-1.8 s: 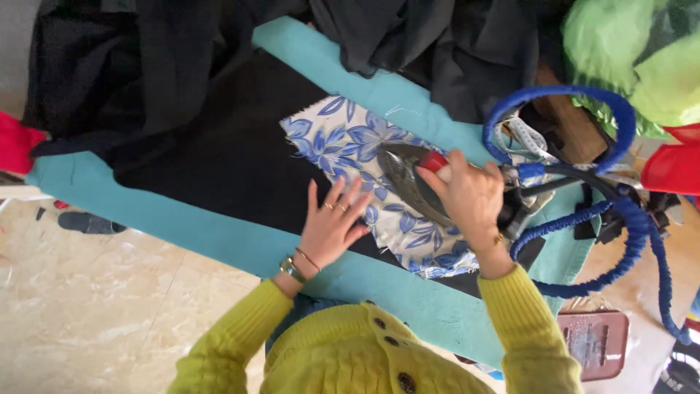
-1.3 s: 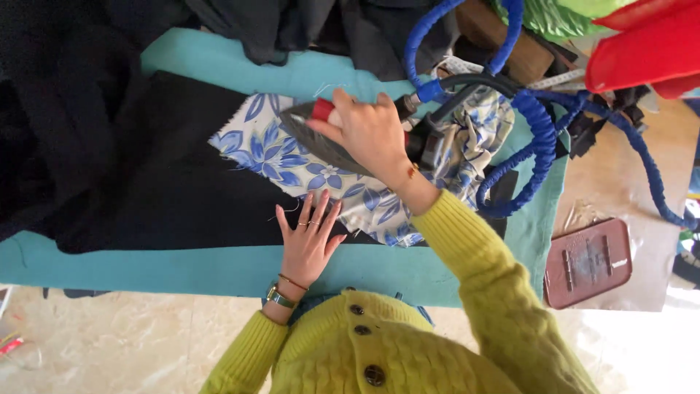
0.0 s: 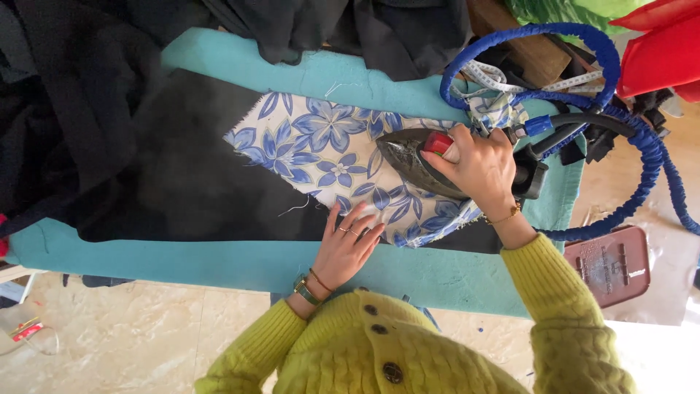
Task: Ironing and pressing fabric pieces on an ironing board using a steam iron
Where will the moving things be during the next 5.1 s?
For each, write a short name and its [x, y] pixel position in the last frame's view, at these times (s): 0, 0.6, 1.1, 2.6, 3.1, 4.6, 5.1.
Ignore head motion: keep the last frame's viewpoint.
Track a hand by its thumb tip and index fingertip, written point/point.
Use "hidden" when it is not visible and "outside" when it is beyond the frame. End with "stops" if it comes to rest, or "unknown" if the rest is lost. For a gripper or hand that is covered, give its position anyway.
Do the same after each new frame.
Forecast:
steam iron with red handle: [451, 162] [451, 163] [450, 162] [620, 285] [633, 288] [637, 296] [637, 296]
blue and white floral cloth: [366, 164] [366, 164] [366, 164] [382, 155] [296, 187] [306, 195] [373, 244]
left hand: [380, 236]/[384, 226] [374, 237]/[388, 229] [374, 238]/[386, 231] [411, 219]/[410, 221] [263, 263]/[276, 269] [323, 169]/[317, 166] [271, 229]/[255, 235]
right hand: [425, 153]/[456, 137] [425, 154]/[456, 140] [426, 154]/[456, 138] [627, 285]/[648, 273] [620, 260]/[654, 238] [381, 177]/[382, 154] [560, 313]/[569, 302]

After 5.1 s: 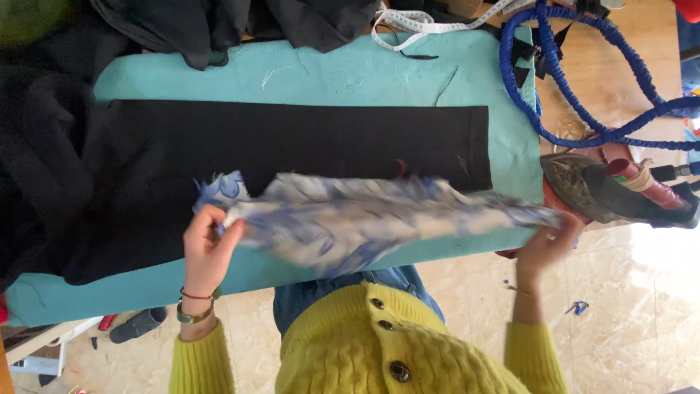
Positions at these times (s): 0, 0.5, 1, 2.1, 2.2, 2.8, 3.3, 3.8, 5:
blue and white floral cloth: [361, 219] [410, 233] [395, 234] [460, 192] [448, 174] [438, 140] [435, 149] [436, 142] [434, 151]
left hand: [240, 222]/[226, 232] [297, 295]/[302, 262] [308, 278]/[310, 270] [334, 176]/[334, 176] [332, 154]/[331, 152] [413, 151]/[411, 120] [435, 157]/[435, 121] [433, 138]/[434, 119] [393, 125]/[395, 113]
right hand: [553, 228]/[558, 214] [603, 255]/[606, 246] [498, 241]/[504, 230] [566, 145]/[565, 148] [545, 114]/[546, 116] [417, 142]/[421, 114] [446, 78]/[455, 85] [441, 102]/[433, 83] [482, 125]/[482, 112]

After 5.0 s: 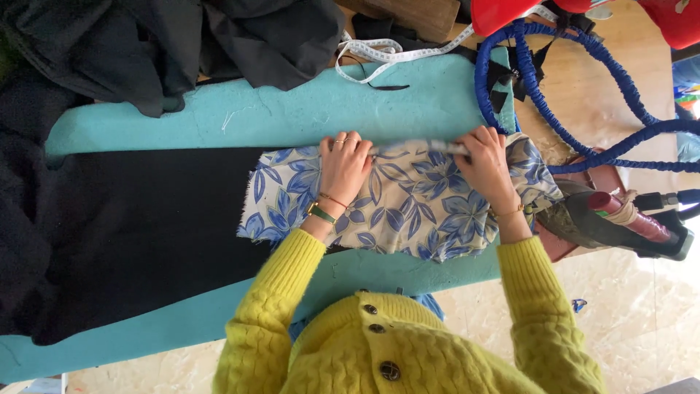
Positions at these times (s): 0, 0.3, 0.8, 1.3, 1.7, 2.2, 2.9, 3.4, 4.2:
steam iron with red handle: [610, 221] [610, 221] [610, 221] [610, 221] [608, 222] [606, 212] [433, 148] [439, 146] [465, 213]
blue and white floral cloth: [402, 197] [401, 211] [400, 189] [403, 189] [381, 197] [381, 197] [381, 197] [381, 197] [375, 191]
left hand: [366, 159]/[367, 149] [360, 171]/[366, 165] [360, 149]/[364, 132] [382, 181]/[365, 137] [410, 228]/[406, 188] [413, 246]/[410, 211] [411, 247]/[408, 228] [409, 255]/[408, 243] [401, 252]/[402, 248]
right hand: [459, 156]/[457, 144] [462, 189]/[456, 182] [465, 141]/[469, 120] [468, 174]/[482, 142] [585, 208]/[613, 187] [626, 201]/[654, 196] [407, 151]/[426, 124] [410, 151]/[431, 126] [436, 239]/[455, 205]

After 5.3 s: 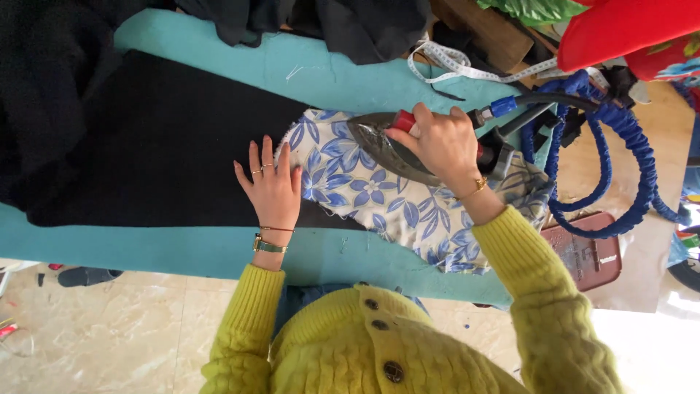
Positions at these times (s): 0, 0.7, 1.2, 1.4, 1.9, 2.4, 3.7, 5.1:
steam iron with red handle: [421, 148] [456, 233] [508, 194] [512, 172] [466, 185] [407, 143] [444, 228] [506, 190]
left hand: [299, 164]/[286, 146] [333, 180]/[326, 159] [330, 180]/[326, 159] [324, 178]/[319, 156] [298, 173]/[292, 152] [293, 173]/[286, 151] [279, 199]/[257, 173] [325, 174]/[310, 143]
right hand: [386, 133]/[422, 126] [425, 242]/[449, 226] [472, 185]/[510, 176] [477, 158]/[512, 152] [425, 184]/[456, 168] [364, 130]/[403, 125] [414, 229]/[446, 216] [475, 170]/[510, 168]

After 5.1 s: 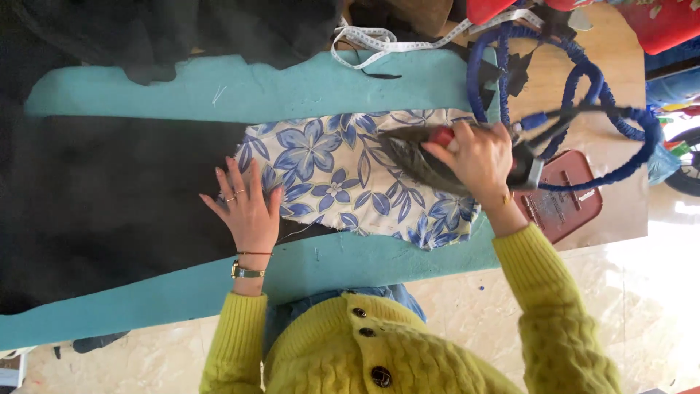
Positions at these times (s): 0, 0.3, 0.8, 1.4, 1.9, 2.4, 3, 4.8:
steam iron with red handle: [454, 159] [453, 141] [457, 162] [568, 211] [571, 211] [555, 217] stops
blue and white floral cloth: [370, 175] [370, 175] [370, 175] [406, 167] [406, 88] [402, 115] [486, 89] [499, 102]
black trousers: [126, 197] [126, 197] [126, 197] [126, 197] [126, 197] [126, 197] [178, 193] [88, 179]
left hand: [279, 187]/[255, 161] [277, 186]/[251, 161] [278, 185]/[264, 163] [302, 130]/[297, 137] outside [217, 104]/[215, 83] [71, 128]/[79, 111] outside
right hand: [423, 145]/[457, 134] [418, 131]/[450, 119] [433, 163]/[449, 146] [579, 202]/[579, 204] [563, 217]/[579, 221] [403, 164]/[405, 144] [456, 125]/[435, 118] unknown

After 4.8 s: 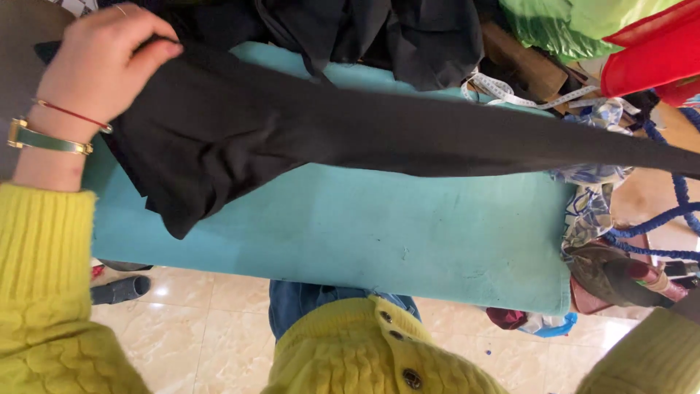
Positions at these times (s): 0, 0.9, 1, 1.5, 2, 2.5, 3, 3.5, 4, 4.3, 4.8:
blue and white floral cloth: [591, 175] [591, 175] [591, 175] [591, 175] [591, 175] [591, 175] [591, 175] [591, 175] [591, 175] [583, 162] [591, 164]
black trousers: [284, 126] [342, 28] [321, 24] [288, 125] [282, 161] [287, 160] [286, 162] [288, 164] [277, 159] stops
left hand: [179, 46]/[172, 41] [47, 17]/[56, 13] [55, 63]/[61, 55] [142, 173]/[141, 172] [123, 216]/[127, 212] [349, 168]/[345, 138] [361, 169]/[354, 139] [374, 171]/[370, 140] [313, 160]/[296, 130] [379, 227]/[375, 194] [332, 225]/[313, 198]

